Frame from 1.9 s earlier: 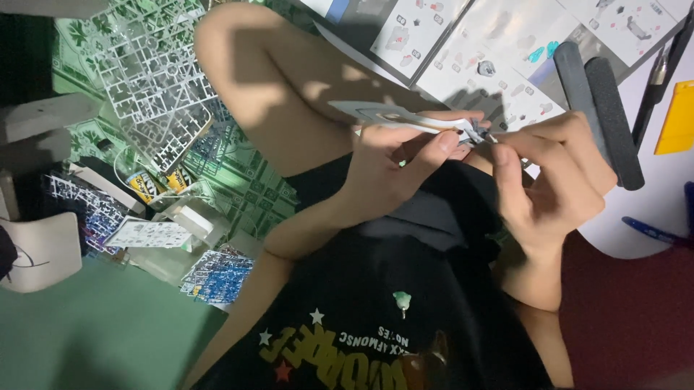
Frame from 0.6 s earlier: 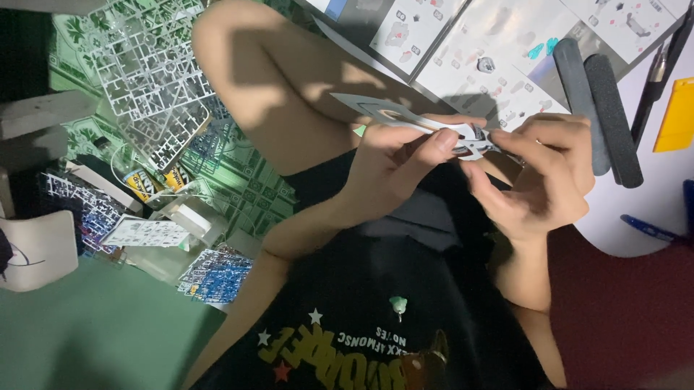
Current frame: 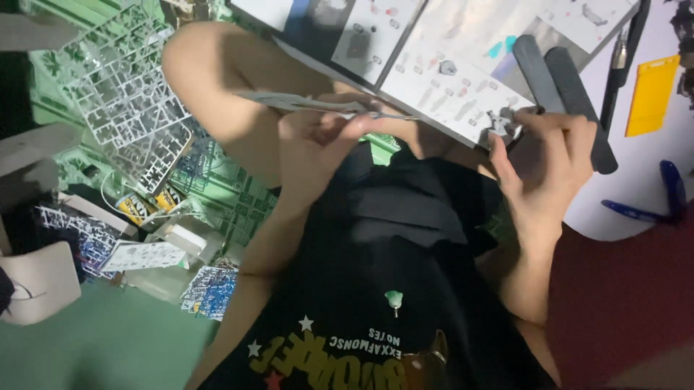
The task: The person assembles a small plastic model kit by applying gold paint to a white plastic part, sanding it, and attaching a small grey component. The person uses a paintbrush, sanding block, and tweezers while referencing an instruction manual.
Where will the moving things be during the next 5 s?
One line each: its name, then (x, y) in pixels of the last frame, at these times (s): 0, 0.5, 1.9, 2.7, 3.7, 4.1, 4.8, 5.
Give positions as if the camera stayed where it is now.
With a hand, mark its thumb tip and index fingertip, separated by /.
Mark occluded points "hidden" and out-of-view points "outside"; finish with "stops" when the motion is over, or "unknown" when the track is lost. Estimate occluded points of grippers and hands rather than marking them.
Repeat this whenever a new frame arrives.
white model sword with gold inlay: (331, 107) (350, 103) (430, 198) (431, 201) (414, 164) (423, 175) (417, 189) (410, 187)
small round grey part: (448, 67) hidden (497, 195) (478, 189) (490, 181) (490, 191) (476, 206) (478, 207)
grey pronged sword guard piece: (499, 122) hidden (498, 97) stops
left hand: (363, 128)/(362, 103) (370, 118)/(381, 113) (461, 209)/(481, 196) (461, 196)/(470, 191) (437, 189)/(455, 152) (449, 196)/(467, 176) (446, 204)/(454, 178) (442, 203)/(441, 173)
right hand: (487, 137)/(518, 116) (432, 113)/(436, 57) (506, 190)/(525, 184) (479, 189)/(502, 183) (496, 184)/(518, 179) (497, 195)/(524, 191) (478, 213)/(493, 213) (480, 213)/(495, 220)

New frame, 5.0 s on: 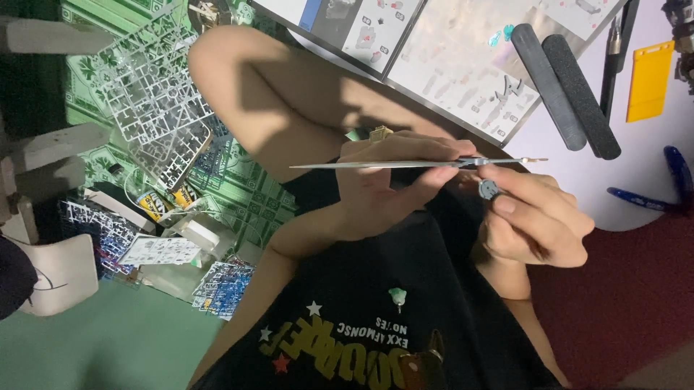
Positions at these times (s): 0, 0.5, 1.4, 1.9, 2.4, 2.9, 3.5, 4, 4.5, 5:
white model sword with gold inlay: (421, 164) (397, 168) (425, 177) (421, 160) (413, 138) (425, 141) (429, 188) (434, 194) (432, 207) (432, 208)
small round grey part: (489, 190) (491, 194) (509, 179) (521, 159) (520, 152) (486, 159) (485, 177) (490, 186) (487, 200) (489, 199)
left hand: (453, 180)/(451, 147) (444, 170)/(444, 153) (474, 180)/(481, 156) (467, 160)/(474, 144) (455, 152)/(458, 123) (464, 163)/(476, 140) (469, 199)/(478, 170) (472, 200)/(478, 181) (465, 212)/(481, 194) (465, 219)/(485, 197)
right hand: (492, 198)/(506, 203) (486, 217)/(501, 207) (519, 179)/(539, 177) (527, 167)/(527, 149) (522, 167)/(536, 158) (481, 177)/(489, 168) (484, 201)/(490, 189) (485, 188)/(508, 177) (492, 203)/(507, 199) (494, 207)/(511, 203)

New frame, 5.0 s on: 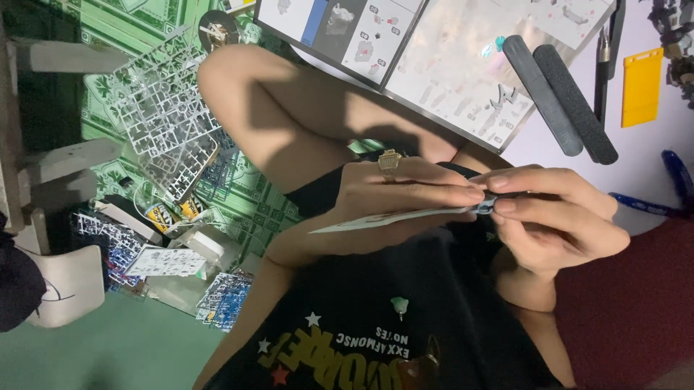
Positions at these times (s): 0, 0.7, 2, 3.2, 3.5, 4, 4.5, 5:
white model sword with gold inlay: (428, 212) (433, 184) (426, 168) (436, 166) (433, 168) (467, 181) (472, 184) (481, 178)
small round grey part: (486, 205) (483, 184) (492, 177) (551, 169) (556, 180) (510, 165) (505, 159) (512, 157)
left hand: (459, 223)/(475, 200) (465, 200)/(472, 173) (457, 179)/(469, 153) (456, 186)/(474, 154) (464, 187)/(483, 157) (480, 193)/(482, 166) (489, 179)/(486, 170) (486, 191)/(494, 174)
right hand: (491, 212)/(507, 208) (486, 192)/(507, 184) (485, 181)/(508, 172) (565, 178)/(563, 167) (563, 193)/(579, 182) (509, 180)/(521, 175) (504, 176)/(518, 151) (511, 173)/(519, 147)

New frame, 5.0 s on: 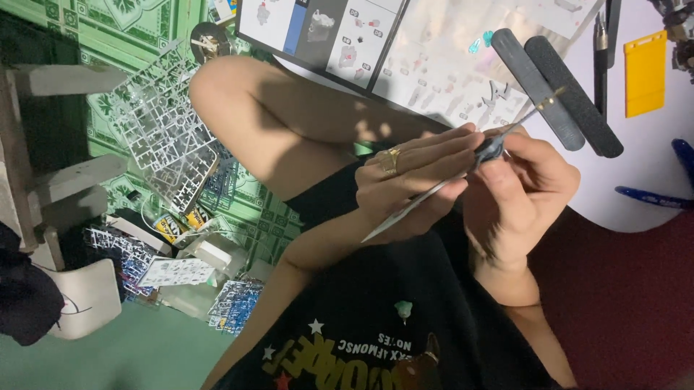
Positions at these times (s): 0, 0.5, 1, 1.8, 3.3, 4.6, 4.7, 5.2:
white model sword with gold inlay: (461, 173) (462, 173) (444, 188) (430, 188) (400, 209) (419, 193) (427, 190) (444, 185)
small round grey part: (491, 151) (490, 149) (475, 179) (471, 191) (449, 224) (465, 201) (472, 200) (481, 194)
left hand: (467, 186)/(471, 170) (469, 191)/(474, 174) (462, 200)/(456, 179) (457, 206)/(454, 184) (442, 233)/(425, 220) (450, 203)/(452, 195) (457, 206)/(460, 191) (461, 200)/(462, 185)
right hand: (491, 166)/(498, 140) (489, 163)/(499, 151) (475, 183)/(482, 166) (474, 196)/(476, 178) (484, 228)/(487, 216) (455, 206)/(454, 173) (461, 209)/(456, 179) (479, 203)/(467, 177)

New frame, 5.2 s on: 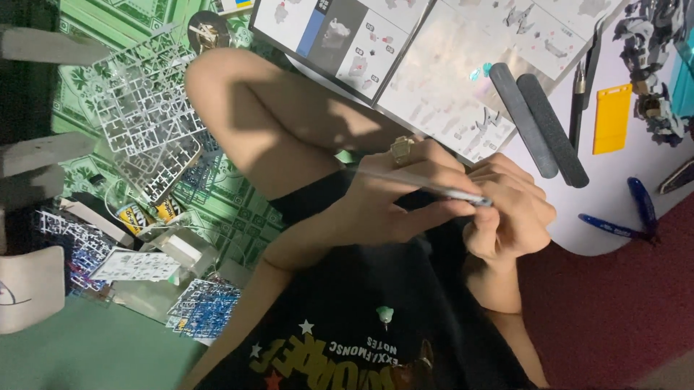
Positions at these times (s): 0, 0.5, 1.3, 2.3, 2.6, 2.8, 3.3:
white model sword with gold inlay: (450, 192) (468, 155) (453, 156) (409, 144) (365, 123) (356, 124) (381, 113)
small round grey part: (483, 203) (476, 189) (469, 188) (423, 175) (399, 149) (392, 157) (408, 148)
grey pronged sword guard piece: (517, 16) (517, 16) (517, 16) (517, 16) (505, 57) (498, 82) (483, 134)
left hand: (468, 206)/(471, 192) (452, 198)/(440, 186) (443, 181)/(437, 180) (413, 161)/(408, 167) (374, 137)/(380, 131) (368, 145)/(377, 141) (392, 139)/(400, 121)
right hand: (479, 210)/(464, 188) (483, 196)/(472, 196) (456, 190)/(455, 196) (416, 179)/(433, 200) (517, 57)/(518, 43) (540, 36)/(526, 12) (502, 128)/(505, 114)

